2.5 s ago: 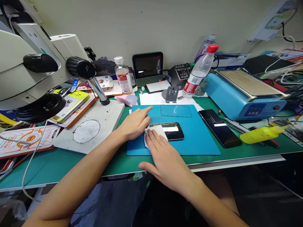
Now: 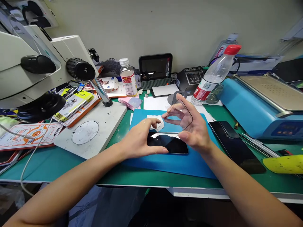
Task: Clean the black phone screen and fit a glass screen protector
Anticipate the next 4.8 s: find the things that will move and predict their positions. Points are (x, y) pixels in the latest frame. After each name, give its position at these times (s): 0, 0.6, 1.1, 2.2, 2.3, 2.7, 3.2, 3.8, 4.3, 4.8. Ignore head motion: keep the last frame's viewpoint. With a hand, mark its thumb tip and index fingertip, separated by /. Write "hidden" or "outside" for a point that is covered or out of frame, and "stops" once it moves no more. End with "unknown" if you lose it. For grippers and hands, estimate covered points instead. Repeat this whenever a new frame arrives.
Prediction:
clear glass screen protector: (174, 118) (171, 117) (169, 121) (171, 127) (170, 128) (171, 129) (168, 135) (164, 140) (165, 141) (165, 142)
left hand: (166, 150)/(158, 129) (158, 135)/(164, 113) (157, 136)/(162, 117) (158, 137)/(163, 122) (157, 137)/(163, 123) (158, 133)/(164, 125) (158, 142)/(162, 125) (153, 156)/(160, 127) (152, 154)/(159, 129) (151, 157)/(158, 128)
right hand: (179, 133)/(174, 94) (218, 105)/(181, 91) (187, 113)/(175, 104) (177, 138)/(172, 122) (176, 137)/(172, 122) (179, 129)/(176, 126) (176, 143)/(170, 125) (175, 151)/(169, 129) (177, 152)/(169, 131) (178, 151)/(170, 134)

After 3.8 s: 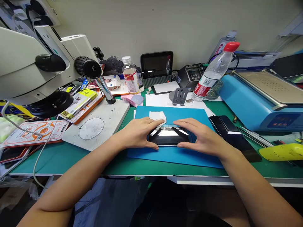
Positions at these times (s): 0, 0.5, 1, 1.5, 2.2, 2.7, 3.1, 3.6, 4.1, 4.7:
left hand: (158, 148)/(164, 122) (157, 147)/(163, 124) (156, 150)/(162, 123) (150, 145)/(150, 129) (151, 145)/(149, 131) stops
right hand: (178, 144)/(172, 124) (180, 145)/(173, 126) (181, 143)/(173, 128) (180, 144)/(172, 129) (180, 143)/(173, 135) (180, 144)/(172, 134) (180, 145)/(173, 134) (180, 145)/(173, 135) (180, 145)/(172, 135) (180, 144)/(171, 127)

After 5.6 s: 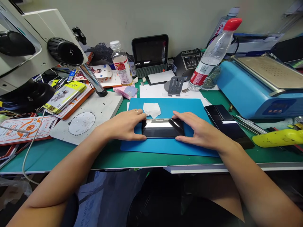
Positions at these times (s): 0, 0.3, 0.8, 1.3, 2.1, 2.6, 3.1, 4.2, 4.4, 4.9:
left hand: (146, 137)/(144, 124) (146, 137)/(144, 123) (144, 139)/(146, 121) (147, 130)/(146, 121) (148, 141)/(146, 122) (149, 139)/(149, 121) (149, 138)/(150, 120) (152, 139)/(153, 119) (153, 138)/(155, 119) (155, 138)/(157, 119)

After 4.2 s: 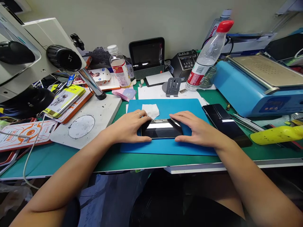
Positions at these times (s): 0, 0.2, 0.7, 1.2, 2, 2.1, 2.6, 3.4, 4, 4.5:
left hand: (151, 140)/(152, 121) (152, 140)/(153, 120) (154, 139)/(156, 121) (154, 144)/(155, 120) (156, 145)/(158, 121) (156, 146)/(159, 123) (158, 146)/(161, 120) (159, 143)/(162, 123) (160, 143)/(164, 121) (160, 148)/(166, 115)
right hand: (174, 140)/(167, 115) (175, 141)/(168, 116) (175, 137)/(169, 117) (174, 138)/(168, 116) (179, 140)/(169, 115) (184, 139)/(168, 116) (190, 133)/(169, 116) (194, 127)/(169, 116) (196, 129)/(169, 118) (198, 135)/(167, 118)

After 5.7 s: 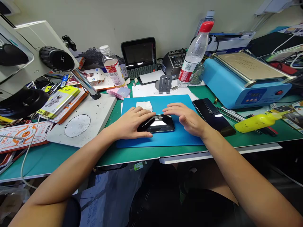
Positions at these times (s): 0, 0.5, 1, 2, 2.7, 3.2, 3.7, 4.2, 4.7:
white cleaning wipe: (144, 106) (144, 106) (144, 106) (144, 106) (144, 106) (142, 107) (138, 123) (165, 126) (144, 125)
clear glass screen protector: (156, 123) (158, 123) (156, 123) (156, 123) (149, 122) stops
left hand: (153, 138)/(157, 115) (153, 138)/(159, 107) (153, 136)/(158, 116) (153, 138)/(157, 115) (142, 111)/(146, 109) (134, 109)/(140, 101) (134, 110)/(142, 109) (148, 123)/(150, 116) (146, 117)/(150, 108)
right hand: (181, 118)/(163, 116) (181, 117)/(165, 112) (176, 110)/(167, 116) (177, 108)/(170, 115) (160, 110)/(157, 106) (150, 103)/(146, 105) (130, 150)/(136, 125) (160, 148)/(163, 127) (131, 155)/(140, 126)

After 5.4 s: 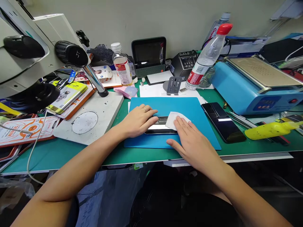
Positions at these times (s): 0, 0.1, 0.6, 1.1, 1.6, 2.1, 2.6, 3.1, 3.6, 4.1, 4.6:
white cleaning wipe: (177, 120) (175, 117) (177, 118) (154, 119) (173, 125) (150, 128) (152, 120) (177, 126) (172, 120) stops
left hand: (157, 118)/(158, 113) (158, 120)/(158, 113) (153, 112)/(155, 109) (144, 108)/(145, 112) (144, 108)/(144, 112) (144, 107)/(145, 111) (140, 105)/(144, 108) (154, 118)/(160, 112) (159, 136)/(164, 113) stops
right hand: (166, 140)/(171, 119) (164, 138)/(172, 118) (161, 138)/(174, 119) (134, 143)/(149, 119) (162, 142)/(169, 125) (135, 153)/(145, 129) (134, 142)/(148, 120) (167, 149)/(174, 126) (171, 126)/(168, 124) (168, 129)/(169, 122) (169, 128)/(170, 122)

